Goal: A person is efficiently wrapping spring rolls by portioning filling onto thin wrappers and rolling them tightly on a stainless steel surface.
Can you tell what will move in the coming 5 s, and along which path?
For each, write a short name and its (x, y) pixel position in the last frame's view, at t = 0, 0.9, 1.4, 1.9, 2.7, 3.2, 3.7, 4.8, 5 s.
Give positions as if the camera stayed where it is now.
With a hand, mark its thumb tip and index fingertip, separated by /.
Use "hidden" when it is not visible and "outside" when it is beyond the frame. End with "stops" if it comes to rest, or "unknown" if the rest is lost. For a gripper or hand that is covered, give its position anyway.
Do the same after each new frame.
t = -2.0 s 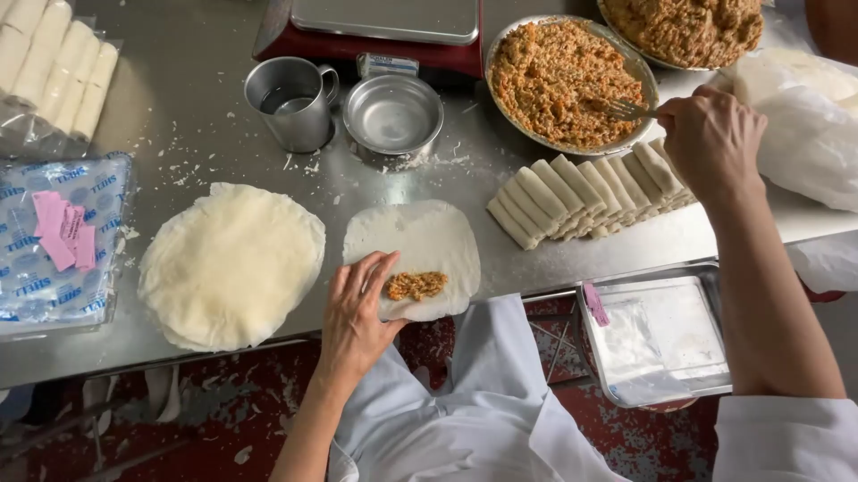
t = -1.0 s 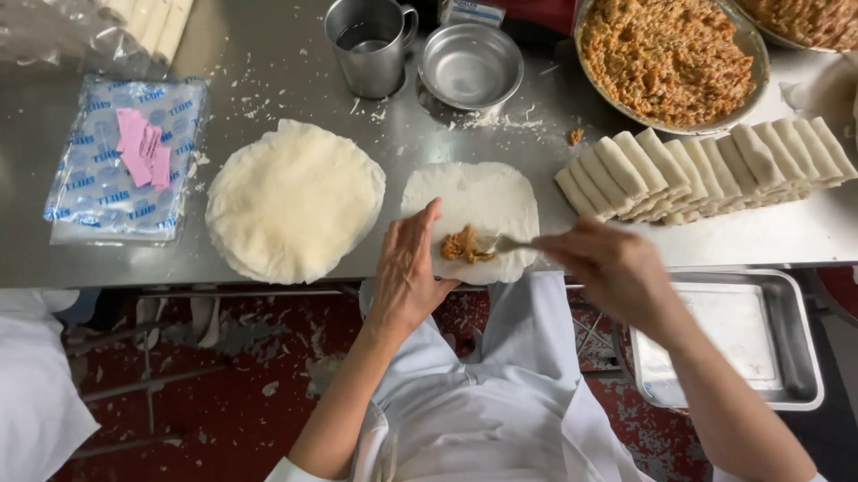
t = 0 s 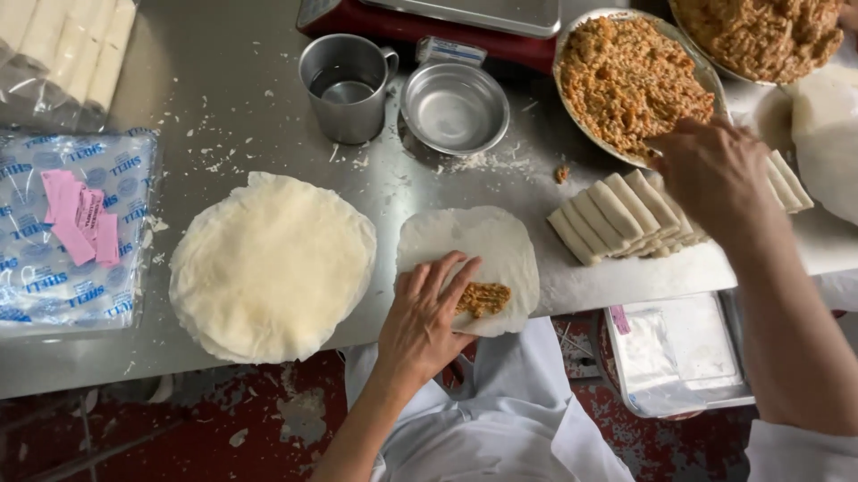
metal fork: (656, 147) (703, 186) stops
thin spring roll wrapper: (468, 268) (468, 268) (477, 255) (468, 250) (472, 244) (480, 243) (466, 240) (457, 244) (451, 247)
small clump of orange filling: (562, 174) (544, 208) hidden hidden hidden hidden hidden hidden hidden
left hand: (485, 333)/(474, 258) (466, 335)/(465, 253) (476, 285)/(465, 288) (467, 308)/(476, 278) (421, 303)/(427, 284) (455, 287)/(471, 264) (467, 297)/(487, 268) (482, 307)/(483, 275) (486, 310)/(481, 278)
right hand: (653, 156)/(648, 143) (561, 209)/(547, 196) (548, 293)/(541, 255) (493, 309)/(475, 291) (472, 302)/(445, 283) (516, 283)/(506, 256) (510, 287)/(500, 278) (475, 283)/(459, 235) (468, 291)/(441, 240)

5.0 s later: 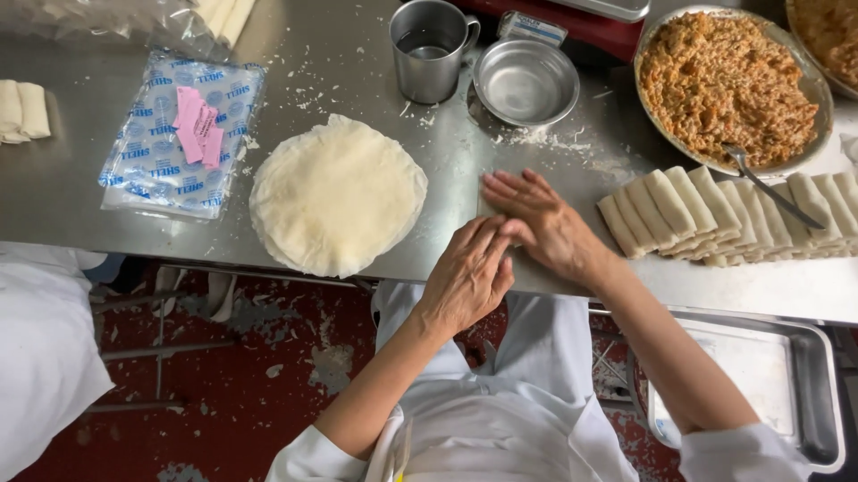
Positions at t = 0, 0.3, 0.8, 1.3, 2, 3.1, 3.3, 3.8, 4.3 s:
thin spring roll wrapper: (493, 209) (487, 211) (510, 205) (510, 201) (514, 192) (516, 212) (512, 285) (573, 273) (633, 258)
left hand: (511, 260)/(513, 233) (516, 257)/(518, 232) (493, 236)/(514, 213) (486, 229)/(504, 209) (489, 208)/(510, 171) (507, 224)/(512, 211) (503, 300)/(511, 273) (565, 286)/(559, 257) (593, 298)/(610, 272)
right hand: (496, 234)/(482, 188) (483, 213)/(476, 185) (511, 238)/(517, 222) (522, 222)/(516, 215) (532, 203)/(525, 187) (525, 227)/(524, 219) (524, 293)/(515, 273) (598, 288)/(624, 267) (620, 279)/(621, 276)

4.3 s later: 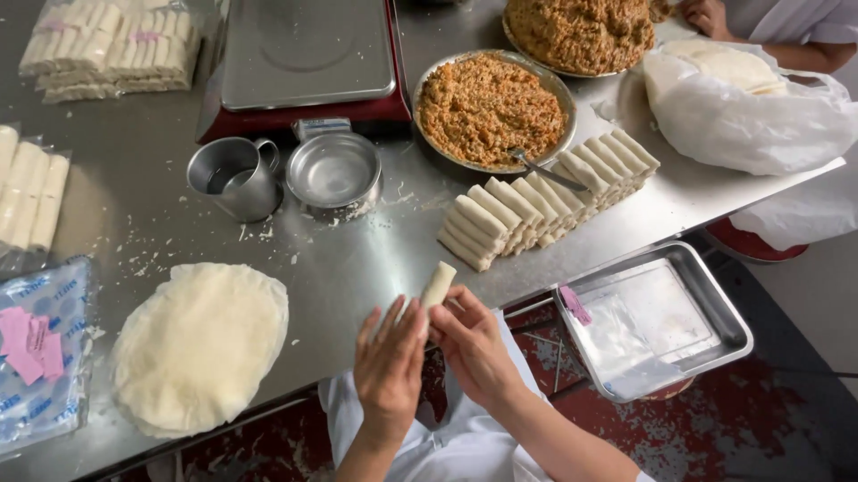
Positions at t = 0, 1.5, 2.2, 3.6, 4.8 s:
metal fork: (547, 171) (488, 124) (493, 86) hidden (480, 79)
thin spring roll wrapper: hidden hidden hidden (191, 287) (377, 306)
left hand: (425, 335)/(419, 311) (461, 99)/(460, 79) (214, 397)/(214, 363) (107, 323)/(102, 311) (388, 321)/(366, 277)
right hand: (435, 310)/(438, 306) (529, 155)/(533, 125) (496, 44)/(498, 52) (140, 280)/(138, 289) (317, 236)/(322, 204)

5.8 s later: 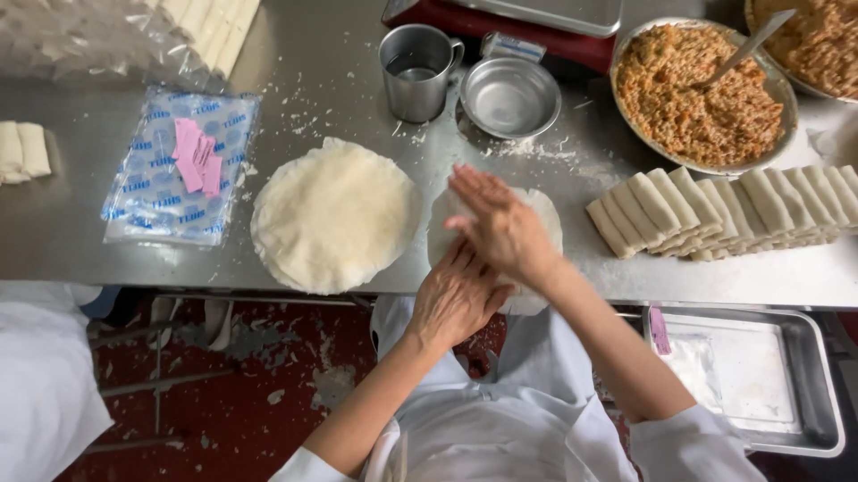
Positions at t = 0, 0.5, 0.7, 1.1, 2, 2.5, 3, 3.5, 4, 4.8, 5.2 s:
metal fork: (743, 52) (743, 52) (754, 80) (771, 54) (722, 134) (552, 266) (557, 265) (780, 184) (727, 186) stops
thin spring roll wrapper: (499, 245) (499, 245) (499, 245) (499, 245) (499, 245) (499, 245) (499, 245) (495, 243) (496, 225) (491, 223) (511, 220)
left hand: (516, 287)/(503, 256) (488, 288)/(532, 274) (504, 302)/(499, 253) (529, 301)/(526, 236) (502, 298)/(518, 240) (482, 307)/(464, 238) (498, 300)/(483, 230) (496, 294)/(499, 283) (491, 259)/(500, 242) (459, 255)/(460, 251) (482, 253)/(482, 259)
right hand: (440, 227)/(446, 180) (703, 112)/(707, 110) (785, 109)/(799, 101) (808, 59)/(784, 58) (737, 154)/(734, 138) (622, 271)/(584, 270) (623, 265)/(580, 254) (795, 188)/(787, 181) (618, 227)/(602, 216) (546, 251)/(525, 215) (489, 248)/(480, 213)

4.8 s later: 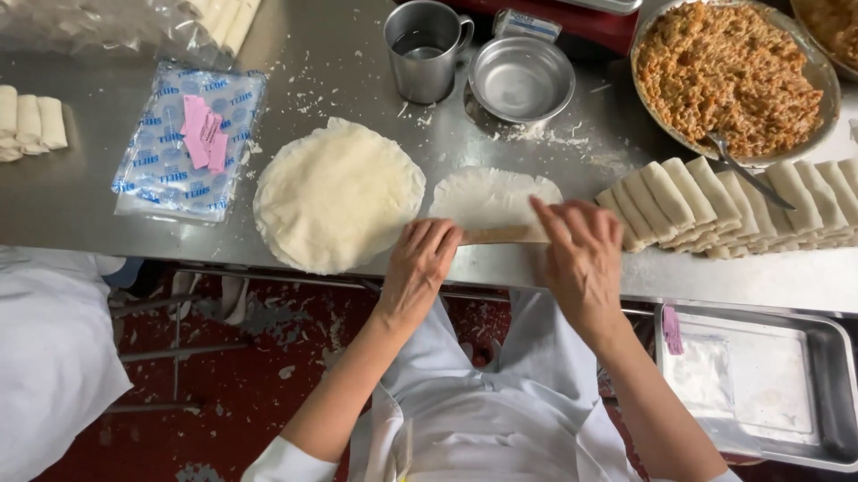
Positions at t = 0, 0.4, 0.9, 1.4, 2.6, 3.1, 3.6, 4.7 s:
thin spring roll wrapper: (496, 210) (516, 208) (519, 208) (502, 202) (503, 189) (509, 187) (507, 169) (520, 253)
left hand: (458, 242)/(459, 238) (480, 240)/(480, 246) (494, 248)/(511, 233) (490, 253)/(516, 219) (485, 213)/(494, 199) (497, 184)/(499, 171) (490, 184)/(499, 160) (538, 320)/(484, 214)
right hand: (549, 241)/(526, 203) (489, 235)/(479, 199) (554, 247)/(536, 236) (509, 243)/(502, 240) (509, 217)/(506, 205) (520, 182)/(522, 179) (523, 182)/(517, 155) (556, 237)/(550, 230)

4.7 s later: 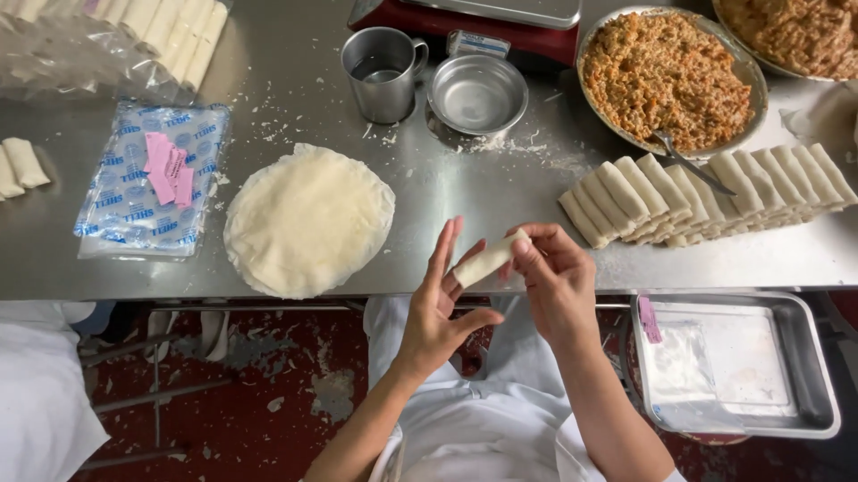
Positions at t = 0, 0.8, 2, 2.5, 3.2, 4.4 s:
thin spring roll wrapper: (489, 258) (829, 166) hidden hidden hidden hidden
thin spring roll wrapper: hidden hidden (271, 231) (319, 173) (460, 245) (469, 251)
left hand: (507, 322)/(447, 224) (471, 314)/(483, 294) (253, 283)/(212, 265) (263, 263)/(263, 257) (440, 200)/(440, 191) (500, 305)/(497, 237)
right hand: (517, 240)/(512, 234) (823, 187)/outside (266, 289)/(254, 260) (323, 132)/(312, 143) (473, 216)/(448, 175) (443, 153)/(457, 119)

